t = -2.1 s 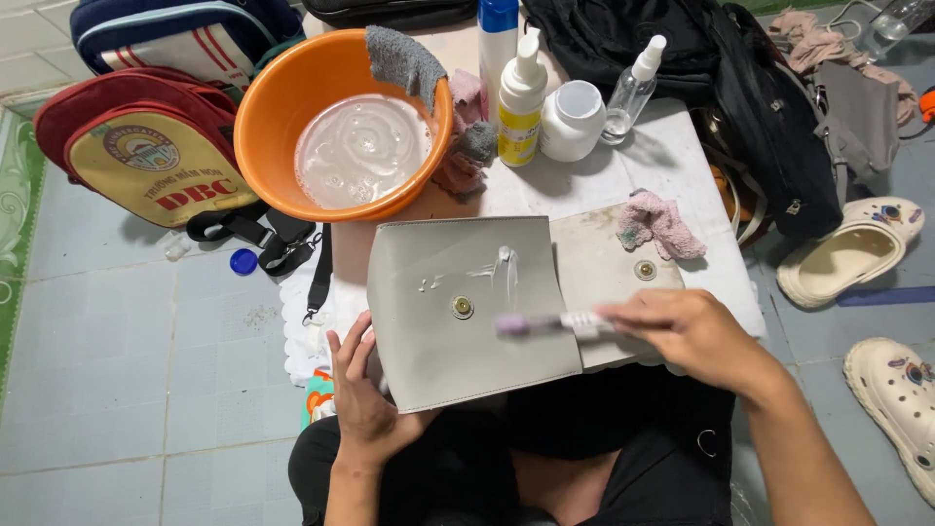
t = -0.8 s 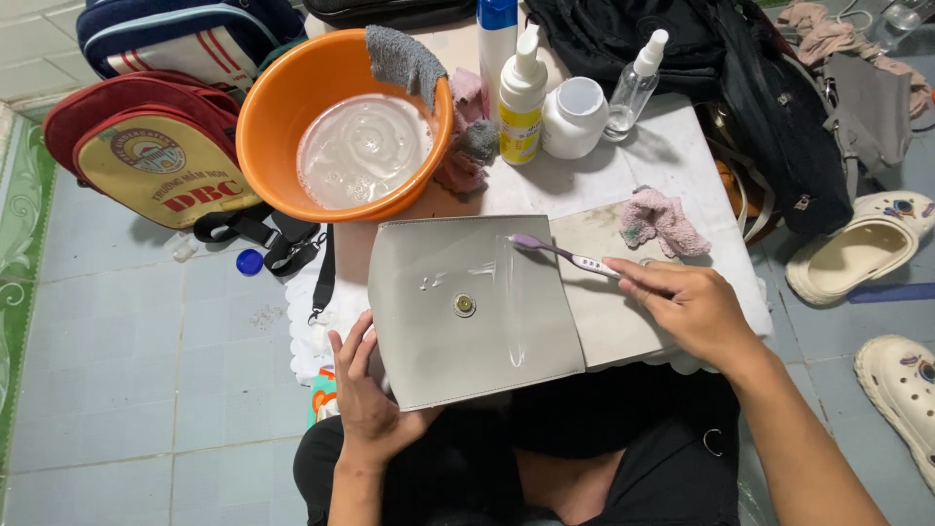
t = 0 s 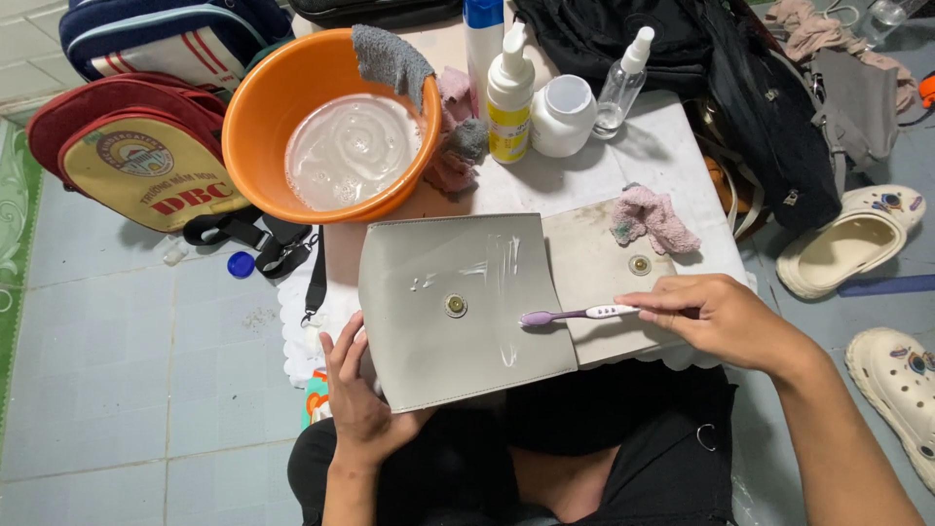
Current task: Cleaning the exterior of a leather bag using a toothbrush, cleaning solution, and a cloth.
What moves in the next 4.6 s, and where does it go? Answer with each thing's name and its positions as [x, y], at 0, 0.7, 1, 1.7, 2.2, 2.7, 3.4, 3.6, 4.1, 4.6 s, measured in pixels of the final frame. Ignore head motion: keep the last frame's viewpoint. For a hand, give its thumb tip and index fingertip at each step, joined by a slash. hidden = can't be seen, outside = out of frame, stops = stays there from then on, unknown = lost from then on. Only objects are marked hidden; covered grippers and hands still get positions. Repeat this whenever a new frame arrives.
purple and white toothbrush: [605, 311] [624, 256] [610, 326] [589, 277] [575, 323] [582, 332] [609, 323] [603, 301] [599, 306] [597, 270]
right hand: [650, 322]/[620, 302] [657, 248]/[649, 238] [643, 309]/[631, 308] [618, 286]/[612, 275] [610, 328]/[587, 316] [629, 340]/[588, 323] [656, 335]/[615, 316] [640, 316]/[612, 296] [636, 320]/[605, 301] [626, 293]/[608, 266]

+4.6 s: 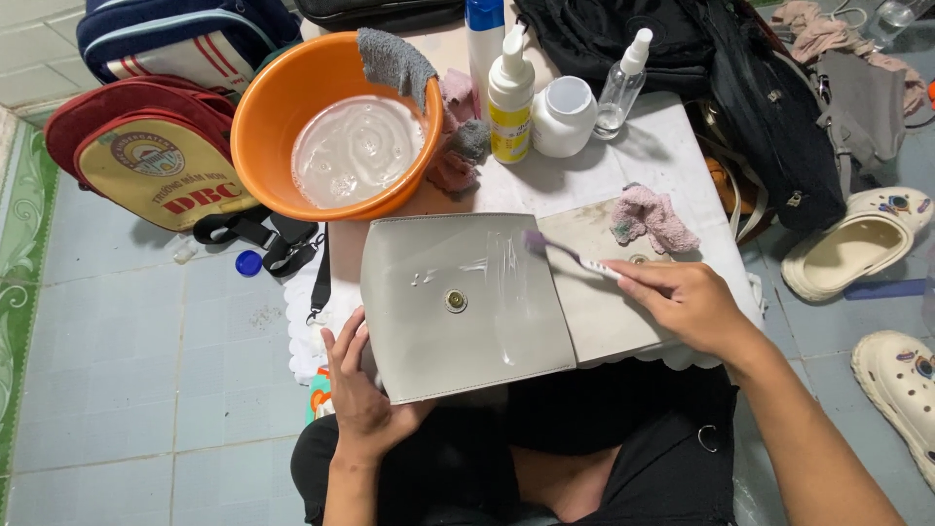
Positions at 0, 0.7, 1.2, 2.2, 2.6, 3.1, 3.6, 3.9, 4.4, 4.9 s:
purple and white toothbrush: [596, 267] [603, 297] [603, 297] [611, 303] [620, 309] [612, 292] [618, 294] [603, 298] [603, 289] [621, 336]
right hand: [625, 290]/[607, 264] [636, 312]/[614, 292] [635, 310]/[614, 292] [647, 312]/[629, 291] [650, 314]/[635, 296] [643, 296]/[631, 285] [658, 306]/[646, 288] [640, 316]/[627, 300] [638, 304]/[625, 285] [656, 351]/[637, 330]

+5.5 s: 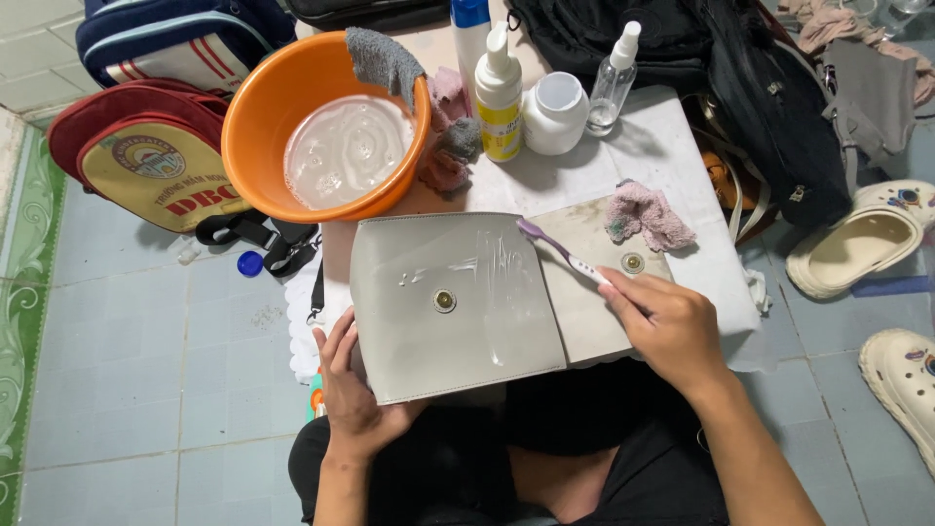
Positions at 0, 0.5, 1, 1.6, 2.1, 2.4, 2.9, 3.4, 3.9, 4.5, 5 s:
purple and white toothbrush: [584, 269] [542, 297] [556, 322] [555, 331] [534, 273] [537, 267] [539, 323] [543, 326] [572, 349] [521, 392] [547, 409]
right hand: [610, 290]/[603, 268] [576, 314]/[559, 295] [596, 327]/[562, 311] [594, 333]/[565, 319] [568, 291]/[553, 270] [570, 288]/[559, 263] [571, 322]/[558, 311] [578, 329]/[559, 317] [605, 358]/[583, 343] [537, 436]/[541, 411] [561, 456]/[565, 428]

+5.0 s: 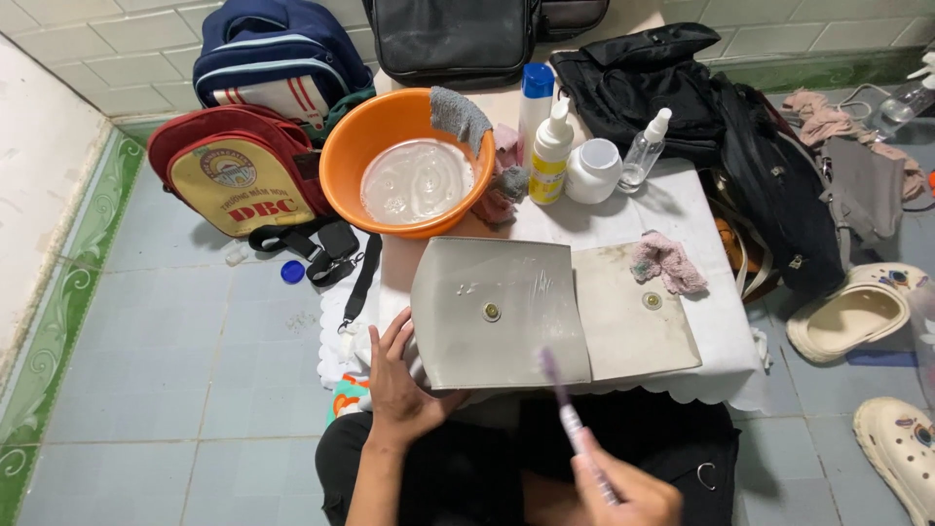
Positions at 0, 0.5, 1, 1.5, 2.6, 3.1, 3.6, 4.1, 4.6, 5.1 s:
purple and white toothbrush: [571, 421] [526, 434] [546, 386] [541, 364] [517, 328] [494, 335] [575, 326] [522, 343] [525, 324] [546, 307]
right hand: [582, 467]/[588, 439] [539, 479]/[539, 459] [551, 433]/[558, 404] [551, 409]/[553, 375] [537, 365]/[523, 342] [513, 374]/[505, 347] [581, 369]/[585, 340] [534, 389]/[532, 358] [536, 367]/[533, 338] [557, 345]/[556, 321]

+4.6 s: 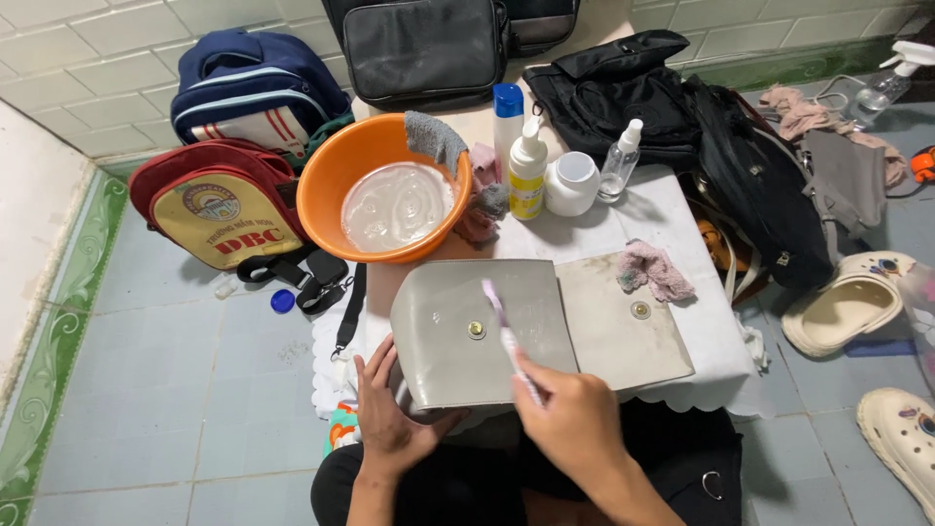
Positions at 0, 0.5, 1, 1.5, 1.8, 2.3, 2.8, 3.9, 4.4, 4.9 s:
purple and white toothbrush: [510, 342] [528, 322] [515, 315] [486, 325] [493, 323] [557, 320] [602, 257] [595, 248] [591, 228] [598, 220]
right hand: [523, 384]/[520, 355] [544, 360]/[541, 336] [536, 352]/[531, 329] [510, 362]/[505, 340] [517, 361]/[515, 336] [580, 351]/[570, 326] [633, 264]/[630, 257] [618, 249]/[614, 246] [611, 225]/[607, 215] [648, 290]/[668, 248]

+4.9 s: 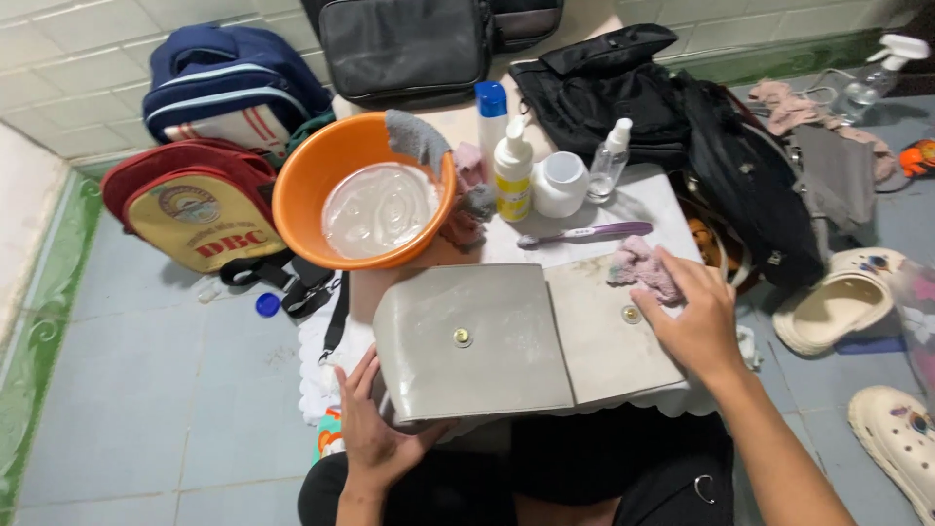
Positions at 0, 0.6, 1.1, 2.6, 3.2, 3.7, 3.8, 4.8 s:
small stained pink cloth: [643, 269] [547, 254] [333, 159] [335, 190] [330, 164] [320, 151] [318, 148] [308, 141]
right hand: [637, 296]/[657, 252] [591, 237]/[572, 235] [366, 149]/[364, 162] [363, 216]/[351, 195] [331, 197]/[364, 183] [338, 176]/[357, 180] [339, 174]/[357, 175] [318, 136]/[340, 169]

